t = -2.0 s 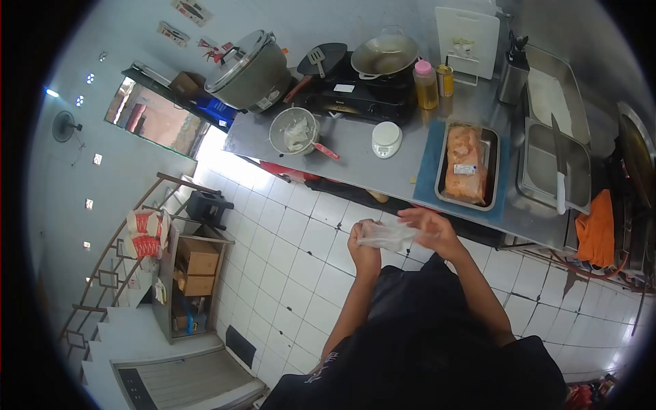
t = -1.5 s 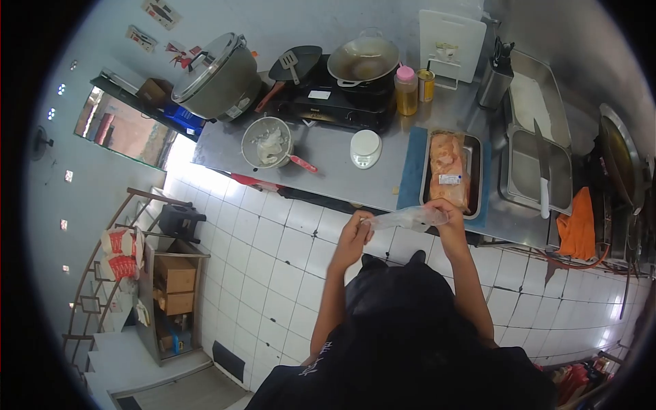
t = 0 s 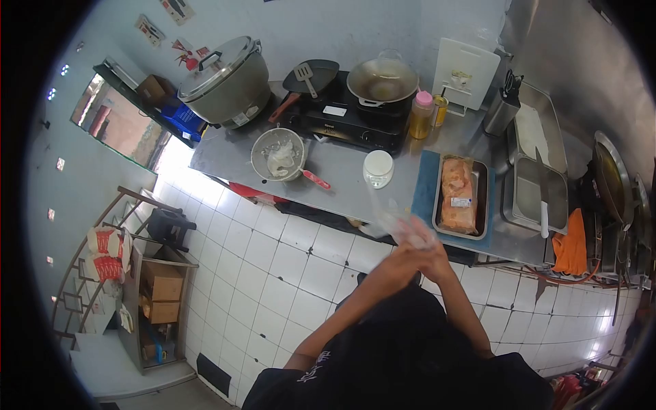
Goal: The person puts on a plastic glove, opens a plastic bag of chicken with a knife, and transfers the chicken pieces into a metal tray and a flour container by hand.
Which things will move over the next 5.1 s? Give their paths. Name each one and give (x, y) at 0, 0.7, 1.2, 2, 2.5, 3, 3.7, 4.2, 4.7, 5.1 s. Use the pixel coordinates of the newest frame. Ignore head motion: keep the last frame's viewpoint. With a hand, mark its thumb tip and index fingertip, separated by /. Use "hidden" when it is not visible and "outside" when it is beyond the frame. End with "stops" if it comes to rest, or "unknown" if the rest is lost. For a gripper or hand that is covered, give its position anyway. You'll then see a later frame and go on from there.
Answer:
left hand: (418, 266)/(428, 261) (427, 264)/(431, 263) (436, 275)/(441, 276) (424, 292)/(429, 296) (439, 300)/(435, 302) (409, 308)/(415, 309) (436, 246)/(434, 245) (414, 247)/(410, 245) (432, 201)/(433, 196) (462, 191)/(461, 176)
right hand: (420, 240)/(414, 214) (461, 217)/(450, 205) (479, 220)/(458, 182) (384, 261)/(376, 262) (400, 277)/(375, 284) (486, 233)/(476, 250) (466, 154)/(464, 147) (455, 149)/(456, 150) (475, 176)/(474, 166) (466, 188)/(468, 179)

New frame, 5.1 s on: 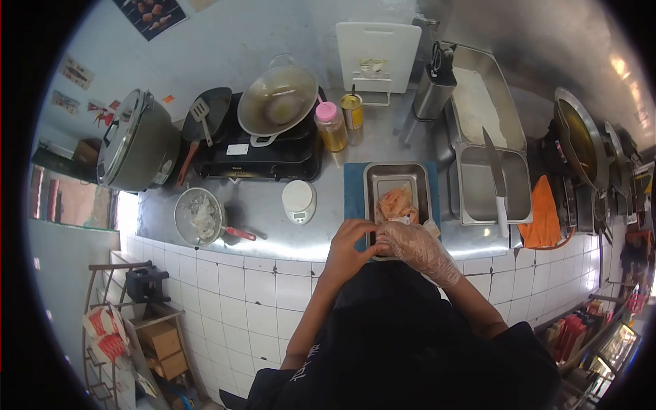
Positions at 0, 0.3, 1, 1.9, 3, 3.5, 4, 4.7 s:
white-handled kitchen knife: (498, 180) (498, 180) (498, 180) (498, 180) (500, 178) (447, 287) (435, 295) (429, 207)
plastic bag of pale chicken: (395, 234) (396, 233) (403, 243) (410, 250) (423, 229) (424, 227) (429, 240) (424, 249)
left hand: (381, 245)/(376, 228) (388, 241)/(387, 239) (398, 248)/(397, 248) (422, 280)/(421, 275) (419, 218)/(426, 210) (428, 209)/(419, 212) (434, 234)/(426, 230) (431, 259)/(430, 247)
right hand: (382, 249)/(384, 237) (397, 246)/(402, 225) (407, 260)/(413, 253) (424, 278)/(426, 272) (496, 211)/(506, 212) (443, 320)/(448, 328) (434, 326)/(448, 333) (432, 260)/(444, 257)

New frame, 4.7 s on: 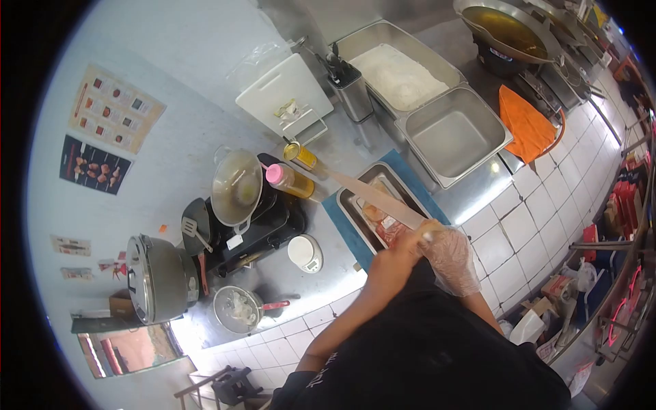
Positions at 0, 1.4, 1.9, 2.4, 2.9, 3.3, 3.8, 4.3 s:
white-handled kitchen knife: (385, 203) (370, 202) (402, 211) (393, 75) (349, 45) (329, 50) (338, 52) (338, 52)
plastic bag of pale chicken: (412, 238) (402, 224) (401, 236) (398, 239) (397, 239) (392, 236) (385, 232) (381, 224)
left hand: (415, 246)/(409, 236) (397, 240)/(395, 236) (408, 251)/(406, 246) (386, 245)/(388, 243) (382, 246)/(384, 239) (376, 244)/(378, 243) (382, 242)/(371, 235) (383, 231)/(372, 235)
right hand: (416, 246)/(429, 236) (419, 232)/(412, 225) (431, 234)/(449, 224) (413, 78)/(430, 78) (358, 13)/(365, 3) (321, 40)/(324, 31) (406, 212)/(402, 204) (388, 251)/(381, 248)

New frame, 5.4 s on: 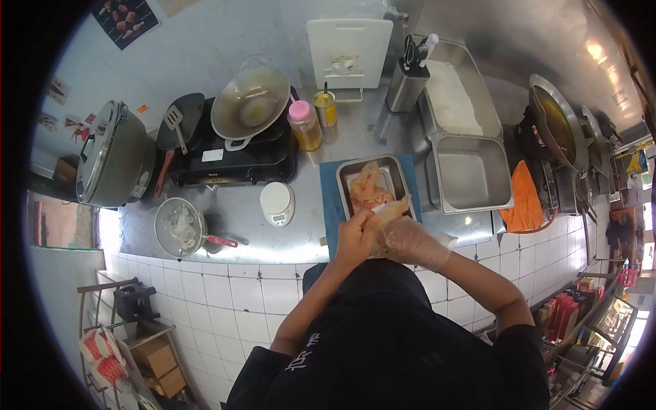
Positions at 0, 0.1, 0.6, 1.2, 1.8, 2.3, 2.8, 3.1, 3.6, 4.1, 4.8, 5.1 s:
plastic bag of pale chicken: (383, 223) (391, 225) (389, 224) (387, 224) (394, 221) (392, 220) (392, 222) (393, 222) (399, 233) (402, 237) (392, 230) (395, 231)
small handful of raw chicken pieces: hidden hidden hidden (417, 201) (473, 110) (472, 101) (466, 103) (456, 108) stops
left hand: (379, 216)/(375, 224) (382, 219)/(378, 227) (380, 219)/(375, 226) (359, 205)/(361, 218) (368, 207)/(367, 220) (366, 205)/(366, 216) (369, 207)/(366, 218) (372, 211)/(370, 222) (394, 227)/(390, 234) (392, 230)/(389, 236) (376, 213)/(375, 225) (365, 206)/(366, 218)
right hand: (385, 253)/(387, 246) (392, 255)/(395, 251) (391, 246)/(394, 246) (415, 206)/(414, 184) (478, 86)/(470, 96) (476, 87)/(471, 91) (487, 87)/(485, 79) (461, 163)/(447, 158) (391, 255)/(393, 252) (394, 257)/(393, 252) (415, 254)/(401, 240) (484, 162)/(469, 142)

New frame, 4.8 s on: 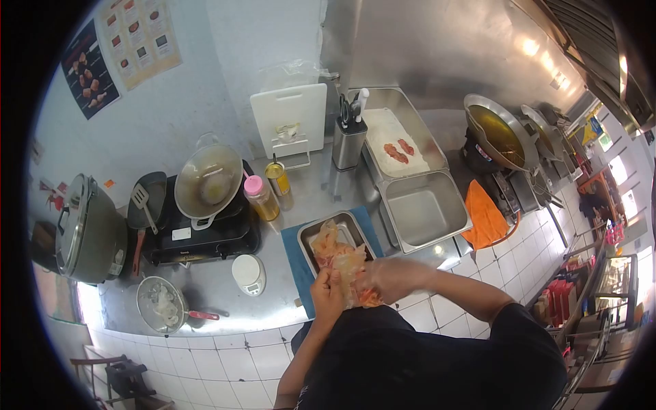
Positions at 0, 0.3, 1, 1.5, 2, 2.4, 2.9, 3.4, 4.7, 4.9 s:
plastic bag of pale chicken: (355, 281) (358, 283) (352, 276) (355, 281) (357, 272) (366, 285) (344, 281) (361, 292) (350, 288) (342, 265)
plastic bag of reddish chicken: (331, 244) (331, 244) (331, 244) (331, 244) (331, 244) (331, 244) (331, 244) (331, 244) (366, 217) (393, 214)
large handful of raw chicken pieces: hidden (413, 203) (420, 142) (408, 156) stops
left hand: (336, 270)/(339, 280) (325, 265)/(329, 276) (322, 261)/(326, 274) (328, 266)/(331, 277) (346, 275)/(346, 281) (358, 283)/(358, 286) (325, 279)/(331, 287) (336, 289)/(339, 296) (315, 275)/(320, 283) (312, 223)/(319, 235)
right hand: (381, 297)/(365, 288) (425, 200)/(408, 186) (417, 127)/(419, 122) (423, 127)/(424, 120) (362, 301)/(354, 294) (348, 303)/(343, 288) (354, 298)/(356, 290) (411, 161)/(407, 161) (379, 220)/(375, 213) (410, 212)/(410, 198)

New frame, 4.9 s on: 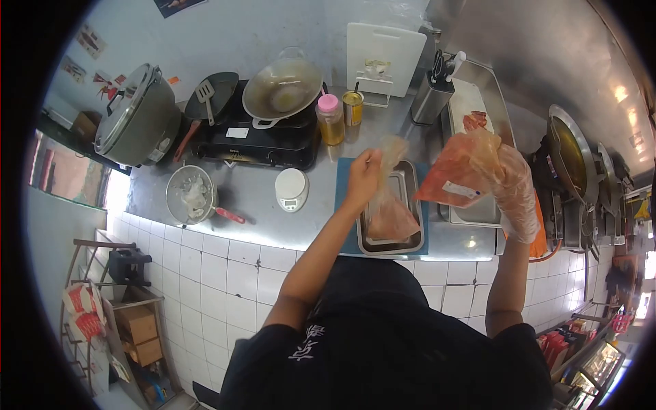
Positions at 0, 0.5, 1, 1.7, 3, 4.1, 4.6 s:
plastic bag of pale chicken: (390, 208) (384, 158) stops
plastic bag of reddish chicken: (461, 171) (421, 217) (391, 213) (401, 224) (382, 212) (400, 212) (400, 216)
left hand: (379, 150)/(381, 166) (374, 113)/(378, 126) (354, 193)/(360, 194) (396, 219)/(386, 218) (341, 222)/(342, 227) (324, 279)/(330, 273) (310, 276)/(318, 272)
right hand: (483, 169)/(487, 155) (429, 220)/(429, 212) (398, 228)/(395, 220) (403, 244)/(397, 239) (372, 219)/(374, 213) (396, 201)/(396, 198) (401, 204)/(404, 201)

